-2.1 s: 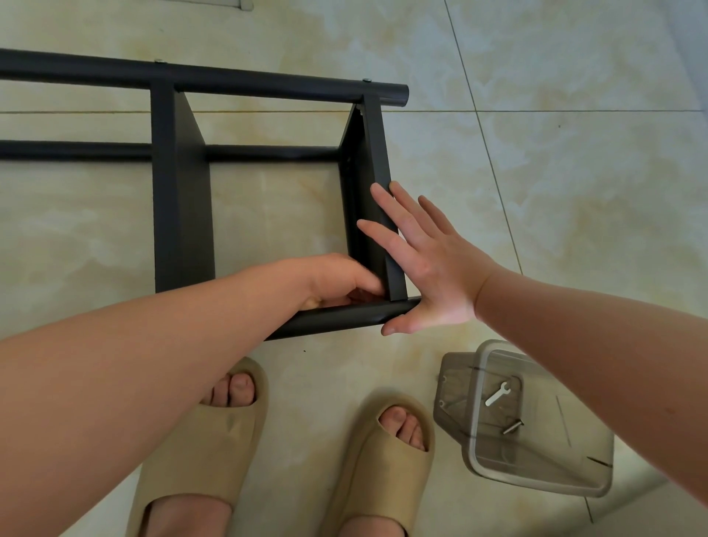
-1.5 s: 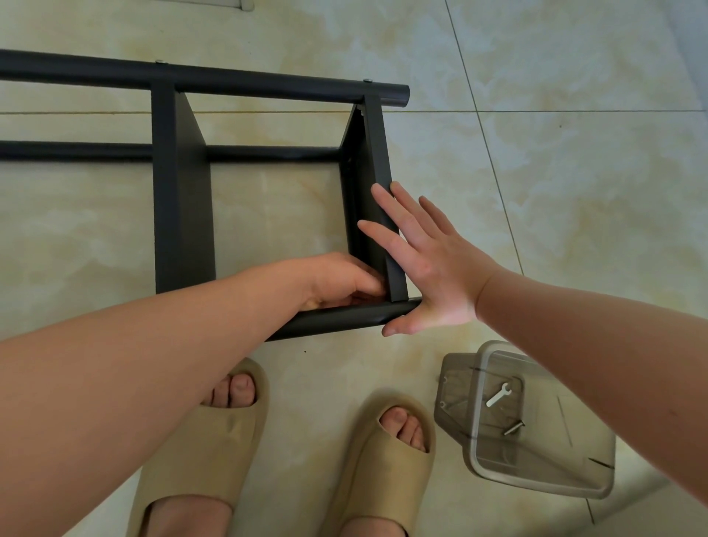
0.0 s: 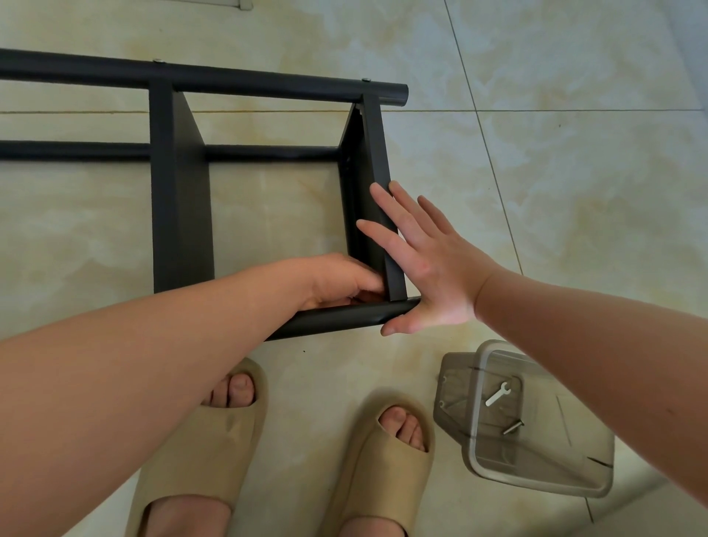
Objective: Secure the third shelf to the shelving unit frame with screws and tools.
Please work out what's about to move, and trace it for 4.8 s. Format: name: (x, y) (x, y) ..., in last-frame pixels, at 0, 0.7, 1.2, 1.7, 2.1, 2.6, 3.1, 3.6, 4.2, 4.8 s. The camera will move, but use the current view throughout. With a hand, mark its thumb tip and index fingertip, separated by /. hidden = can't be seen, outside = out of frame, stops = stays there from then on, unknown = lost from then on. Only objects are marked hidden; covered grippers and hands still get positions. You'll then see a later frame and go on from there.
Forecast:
black shelving unit: (185, 196) (185, 196) (185, 196) (174, 220) (146, 202) (172, 316) (186, 262) (165, 204) stops
left hand: (387, 299)/(395, 305) (384, 299)/(392, 303) (368, 292)/(378, 299) (287, 356)/(283, 332) (283, 297)/(288, 258) (314, 208)/(304, 219) (295, 96)/(286, 98) (420, 248)/(410, 134) (550, 447)/(555, 413) (469, 445)/(474, 431)
right hand: (378, 330)/(363, 219) (379, 330)/(364, 219) (379, 331)/(364, 219) (360, 380)/(318, 306) (402, 346)/(364, 222) (415, 282)/(455, 146) (372, 166)/(422, 78) (514, 293)/(547, 188) (609, 412)/(579, 391) (481, 417)/(468, 398)

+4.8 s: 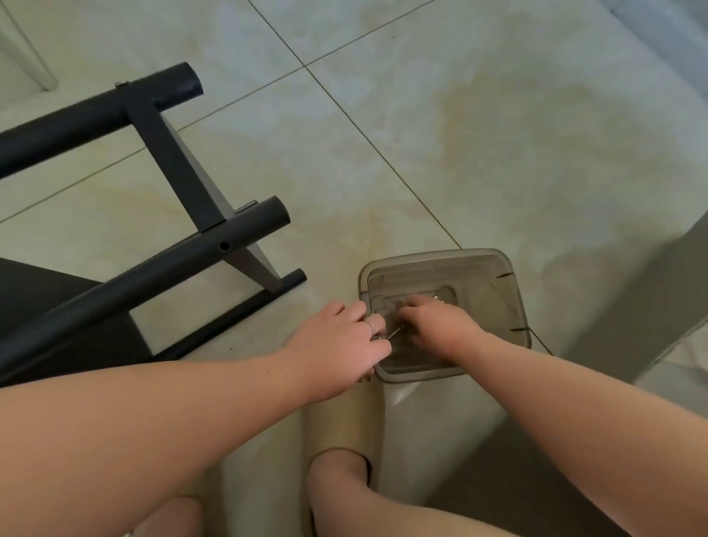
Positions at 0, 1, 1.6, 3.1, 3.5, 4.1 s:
black shelving unit: (50, 299) (50, 299) (9, 256) (1, 241) stops
silver screw: (394, 331) (407, 245) (232, 240) (210, 252) (217, 259) (217, 254)
left hand: (373, 358)/(379, 344) (348, 309)/(337, 303) (166, 213)/(173, 251) (221, 202)/(223, 232) stops
right hand: (409, 330)/(398, 320) (395, 253)/(401, 258) (273, 245)/(240, 253) (261, 262)/(232, 267) (257, 265)/(228, 270) (253, 252)/(221, 261)

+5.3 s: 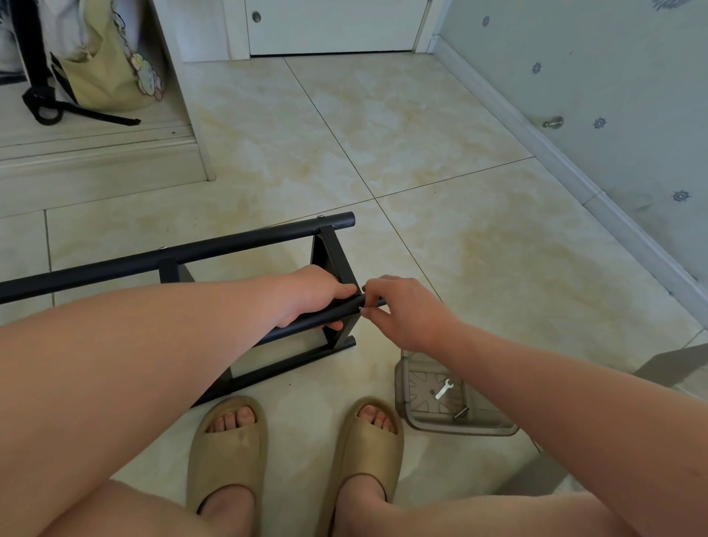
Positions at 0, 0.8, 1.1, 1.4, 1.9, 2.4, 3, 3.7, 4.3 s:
black shelving unit: (176, 277) (177, 280) (182, 295) stops
small metal nut: hidden hidden hidden hidden hidden hidden (448, 344) (329, 256) hidden
left hand: (356, 285)/(349, 301) (352, 289)/(347, 305) (347, 264)/(339, 253) (418, 363)/(421, 357) (409, 402)/(417, 382) (410, 402)/(415, 384) (421, 365)/(419, 371) (337, 251)/(362, 264) (317, 277)/(321, 282)
right hand: (364, 308)/(370, 312) (361, 307)/(370, 312) (398, 329)/(394, 309) (462, 359)/(451, 337) (437, 391)/(428, 379) (402, 384)/(400, 380) (447, 350)/(449, 347) (333, 261)/(326, 267) (363, 320)/(351, 254)

